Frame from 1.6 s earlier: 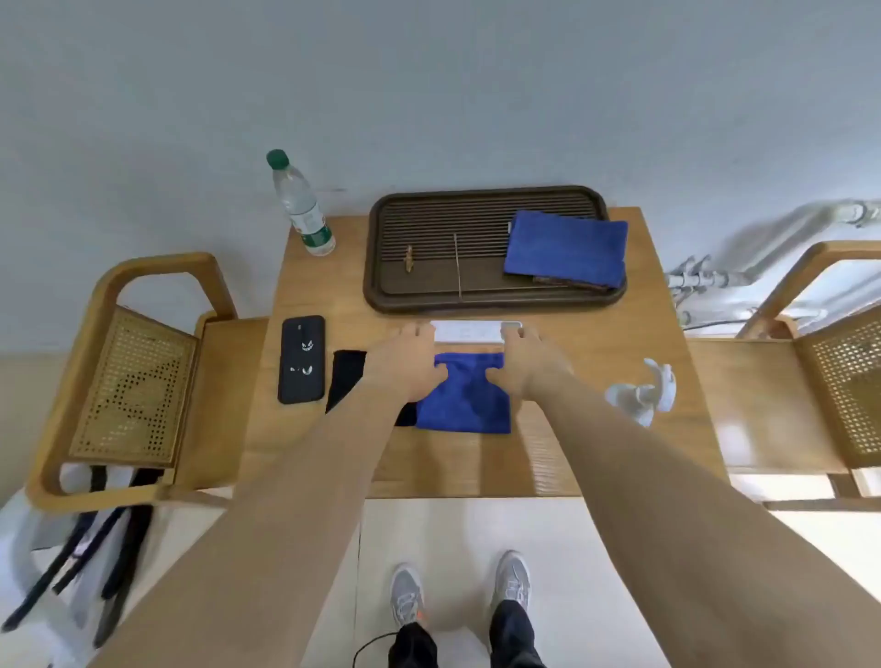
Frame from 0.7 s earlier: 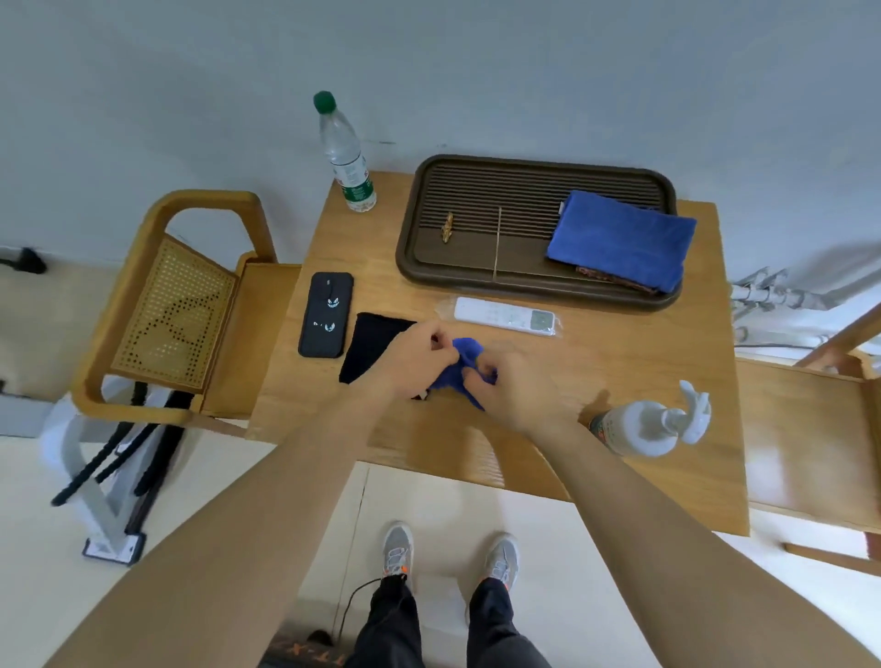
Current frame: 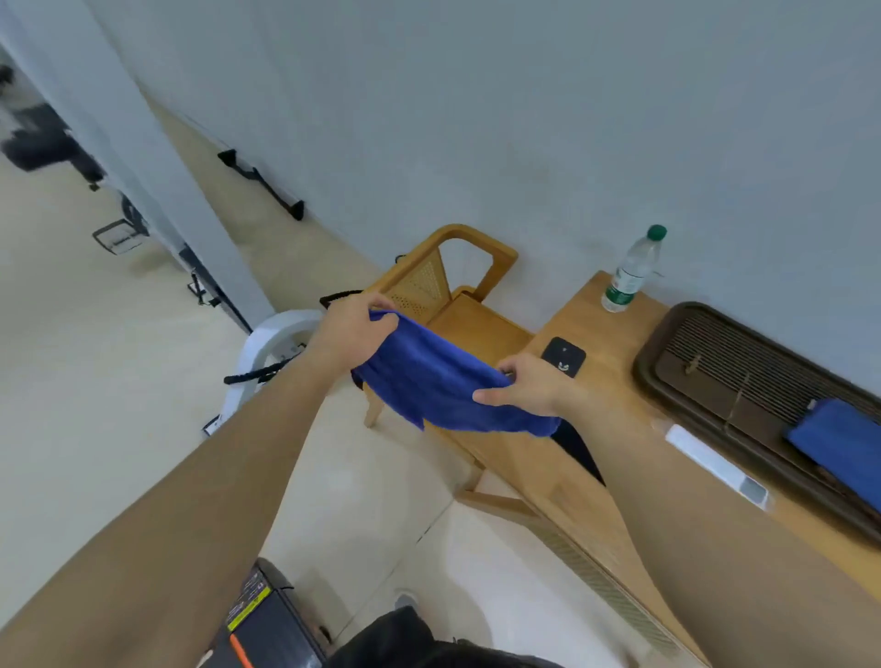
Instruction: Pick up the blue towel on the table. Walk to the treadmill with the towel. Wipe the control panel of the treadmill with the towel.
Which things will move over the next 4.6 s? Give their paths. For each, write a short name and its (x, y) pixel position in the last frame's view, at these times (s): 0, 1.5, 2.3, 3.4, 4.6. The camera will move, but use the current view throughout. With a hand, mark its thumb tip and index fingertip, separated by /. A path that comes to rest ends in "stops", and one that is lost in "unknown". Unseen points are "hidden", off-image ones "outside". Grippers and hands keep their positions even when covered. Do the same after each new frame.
blue microfiber towel: (443, 383) outside outside hidden hidden
left hand: (390, 315)/(400, 312) outside unknown
right hand: (469, 391)/(499, 401) outside unknown

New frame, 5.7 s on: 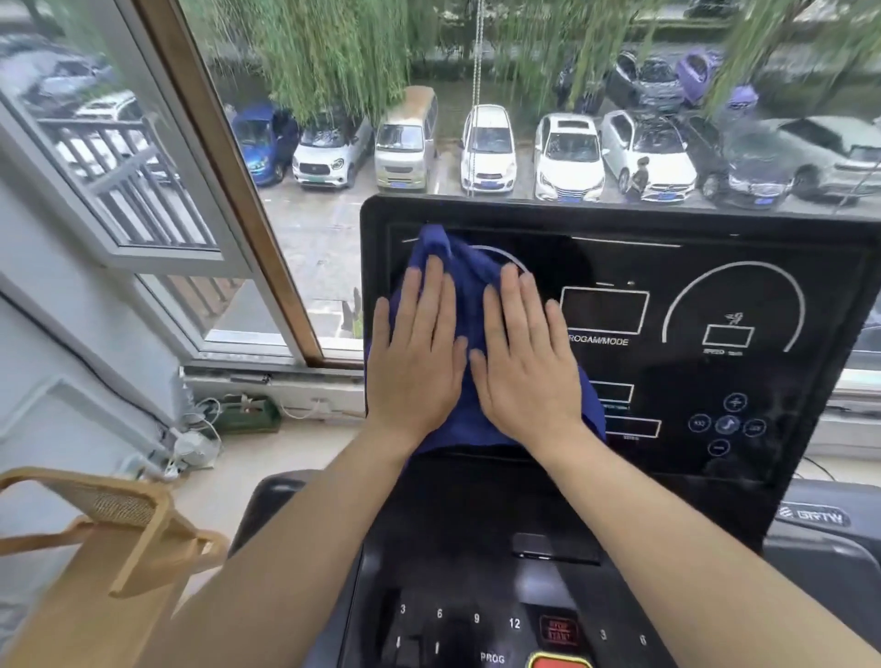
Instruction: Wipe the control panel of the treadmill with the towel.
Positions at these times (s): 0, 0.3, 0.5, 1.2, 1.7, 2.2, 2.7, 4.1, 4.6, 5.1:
blue microfiber towel: (471, 342) (465, 361) (462, 293) (501, 332) (545, 285) (552, 383) (562, 433) (652, 465) (638, 446) (655, 433)
left hand: (455, 333)/(436, 276) (449, 341)/(433, 281) (450, 272)/(431, 205) (484, 319)/(463, 252) (527, 269)/(500, 198) (543, 364)/(542, 300) (546, 427)/(548, 368) (642, 452)/(662, 397) (559, 392)/(582, 354) (607, 428)/(601, 375)
right hand: (479, 346)/(498, 286) (469, 347)/(479, 284) (473, 289)/(490, 222) (510, 333)/(541, 270) (551, 277)/(583, 206) (553, 375)/(571, 315) (559, 430)/(578, 373) (657, 447)/(688, 395) (724, 459)/(733, 405) (673, 441)/(725, 394)

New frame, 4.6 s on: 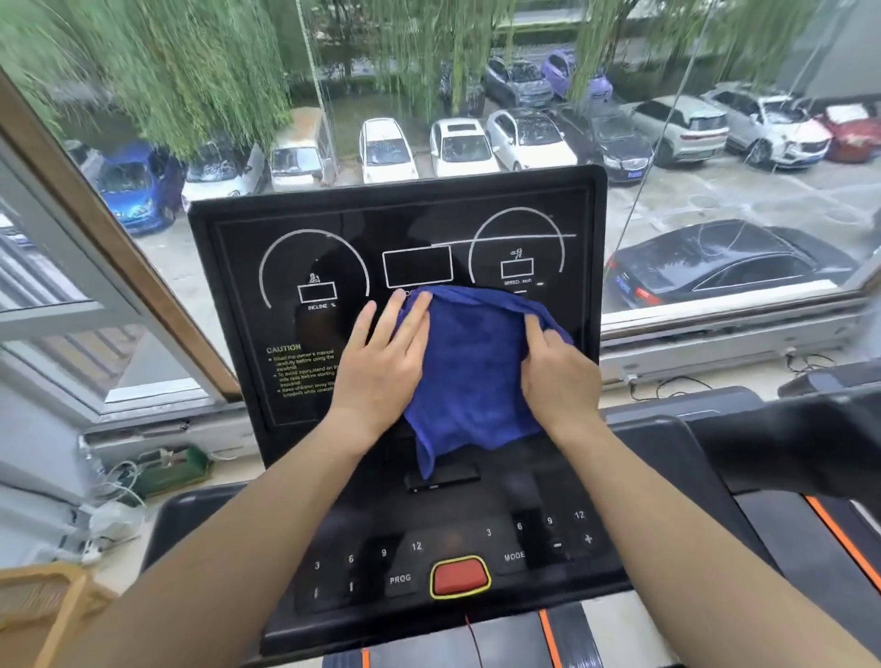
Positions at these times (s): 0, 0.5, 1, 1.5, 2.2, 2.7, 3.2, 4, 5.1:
blue microfiber towel: (475, 369) (488, 357) (480, 282) (515, 333) (271, 281) (497, 239) (418, 302) (386, 352) (301, 378)
left hand: (404, 340)/(413, 305) (449, 361)/(435, 320) (462, 299)/(445, 240) (497, 345)/(497, 292) (251, 301)/(205, 255) (478, 244)/(456, 186) (402, 304)/(392, 260) (378, 363)/(359, 320) (297, 400)/(280, 361)
right hand: (540, 364)/(539, 322) (508, 362)/(535, 315) (496, 299)/(523, 252) (530, 336)/(559, 303) (264, 282)/(247, 229) (524, 240)/(555, 180) (427, 295)/(458, 235) (399, 352)/(395, 298) (303, 374)/(300, 322)

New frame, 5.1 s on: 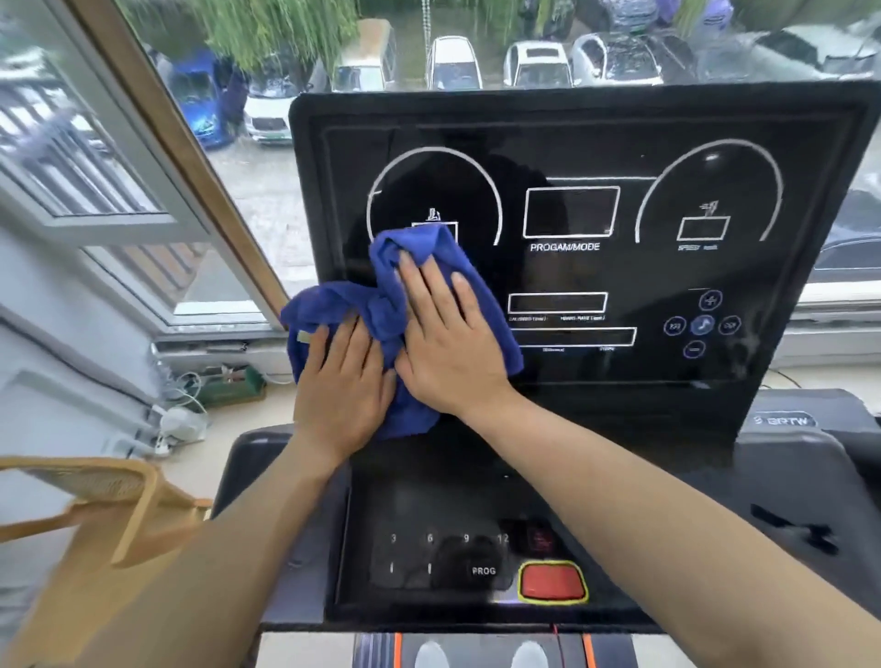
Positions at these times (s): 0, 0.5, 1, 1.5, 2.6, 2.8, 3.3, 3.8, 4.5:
blue microfiber towel: (396, 335) (434, 427) (595, 432) (529, 445) (668, 393) (552, 380) (400, 457) (431, 461) (414, 554)
left hand: (388, 358)/(372, 311) (419, 433)/(412, 420) (581, 424)/(585, 419) (505, 423)/(512, 421) (631, 390)/(646, 368) (508, 424)/(515, 394) (376, 513)/(358, 516) (414, 498)/(410, 474) (385, 560)/(367, 571)
right hand: (399, 330)/(403, 268) (472, 452)/(456, 406) (656, 435)/(640, 411) (570, 432)/(560, 425) (694, 378)/(706, 330) (554, 419)/(567, 355) (396, 500)/(382, 467) (436, 504)/(436, 456) (406, 597)/(389, 538)

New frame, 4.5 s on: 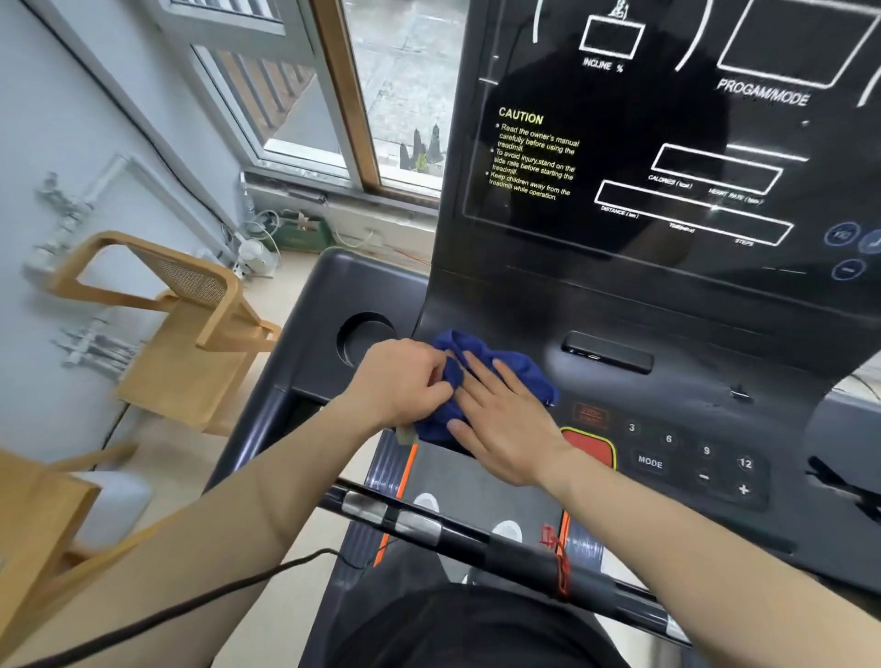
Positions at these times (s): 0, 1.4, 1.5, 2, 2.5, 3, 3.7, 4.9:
blue microfiber towel: (468, 386) (591, 425) (648, 453) (674, 425) (689, 443) (703, 476) (787, 436) (491, 382)
left hand: (443, 381)/(425, 385) (580, 389)/(568, 381) (639, 428)/(633, 414) (655, 417)/(663, 381) (674, 428)/(705, 397) (694, 473)/(736, 442) (701, 397)/(715, 394) (476, 357)/(464, 361)
right hand: (452, 416)/(447, 369) (560, 431)/(582, 378) (617, 464)/(650, 429) (666, 403)/(693, 360) (682, 427)/(720, 389) (702, 482)/(732, 447) (751, 441)/(828, 433) (474, 427)/(488, 373)

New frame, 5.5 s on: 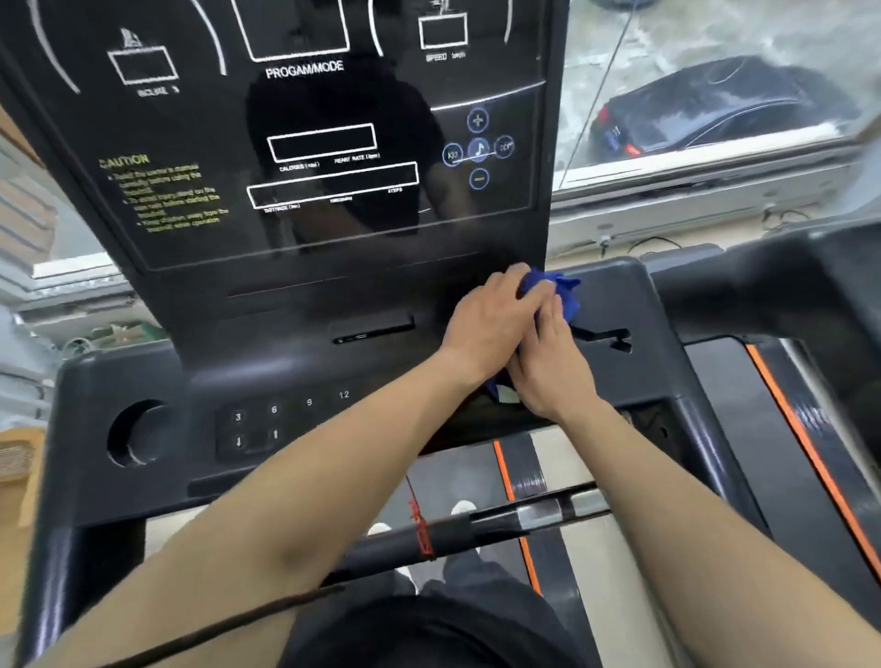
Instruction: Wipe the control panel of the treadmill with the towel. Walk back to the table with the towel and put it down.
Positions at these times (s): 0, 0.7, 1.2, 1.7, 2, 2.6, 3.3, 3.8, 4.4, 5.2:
blue microfiber towel: (534, 317) (305, 403) (295, 404) (537, 370) (409, 379) (220, 447) outside outside hidden hidden
left hand: (514, 317)/(527, 292) (265, 411)/(273, 408) (258, 416)/(267, 411) (508, 367)/(511, 368) (376, 393)/(388, 380) (185, 460)/(185, 441) outside outside unknown
right hand: (513, 349)/(528, 308) (278, 452)/(292, 402) (271, 454)/(286, 398) (519, 392)/(539, 352) (384, 420)/(402, 372) (238, 510)/(217, 460) (206, 617)/(211, 608) outside unknown

